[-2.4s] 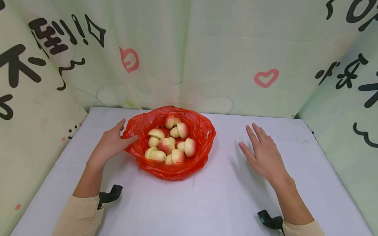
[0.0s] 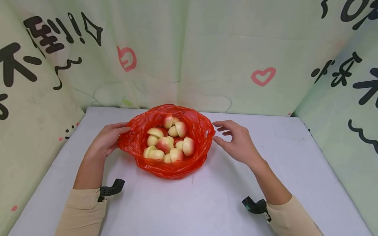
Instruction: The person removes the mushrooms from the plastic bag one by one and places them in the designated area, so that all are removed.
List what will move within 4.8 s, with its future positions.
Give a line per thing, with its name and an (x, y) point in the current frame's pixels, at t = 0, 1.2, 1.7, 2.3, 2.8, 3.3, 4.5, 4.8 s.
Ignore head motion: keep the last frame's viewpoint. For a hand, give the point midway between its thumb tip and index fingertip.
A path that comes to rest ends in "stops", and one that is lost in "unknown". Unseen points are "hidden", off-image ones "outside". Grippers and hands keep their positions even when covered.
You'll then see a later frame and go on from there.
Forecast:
right hand: (218, 131) (196, 135) (191, 138) (190, 141) (189, 142) (189, 143) (190, 140) (192, 138)

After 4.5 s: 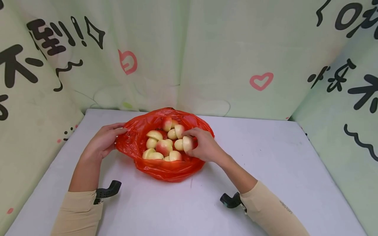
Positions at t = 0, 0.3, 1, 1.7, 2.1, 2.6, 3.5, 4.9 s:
cream toy mushroom with pink cap: (185, 144) (186, 142) (199, 130) (215, 122) (222, 121) (226, 124) (227, 129) (228, 130)
right hand: (189, 142) (191, 140) (204, 129) (220, 121) (227, 120) (231, 122) (232, 127) (232, 127)

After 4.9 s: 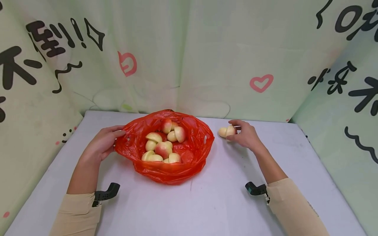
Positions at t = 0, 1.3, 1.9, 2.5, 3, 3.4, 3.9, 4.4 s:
right hand: (232, 129) (231, 131) (230, 132) (229, 124) (219, 122) (212, 126) (202, 130) (193, 138)

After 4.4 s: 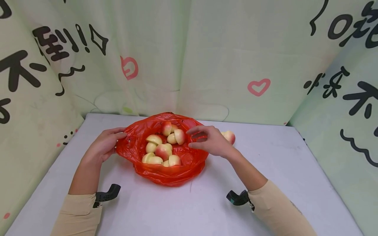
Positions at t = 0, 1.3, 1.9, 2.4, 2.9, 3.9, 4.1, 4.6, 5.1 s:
cream toy mushroom with pink cap: (172, 161) (172, 161) (172, 162) (172, 164) (175, 162) (183, 154) (185, 153) (191, 152) (198, 149)
right hand: (193, 139) (177, 158) (177, 161) (176, 163) (179, 162) (188, 154) (190, 153) (195, 151) (203, 149)

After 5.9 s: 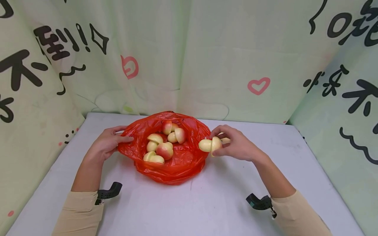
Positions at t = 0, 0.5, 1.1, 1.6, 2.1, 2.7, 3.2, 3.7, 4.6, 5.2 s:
cream toy mushroom with pink cap: (211, 146) (219, 146) (227, 149) stops
right hand: (216, 145) (223, 146) (231, 148) (232, 148) (232, 148) (232, 148) (232, 146) (232, 146) (233, 146) (234, 143)

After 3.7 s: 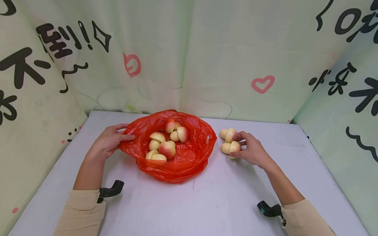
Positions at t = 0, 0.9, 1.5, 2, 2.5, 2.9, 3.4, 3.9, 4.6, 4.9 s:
right hand: (235, 145) (236, 145) (237, 142) (236, 137) (230, 134) (222, 133) (208, 131) (194, 132) (180, 137) (176, 137)

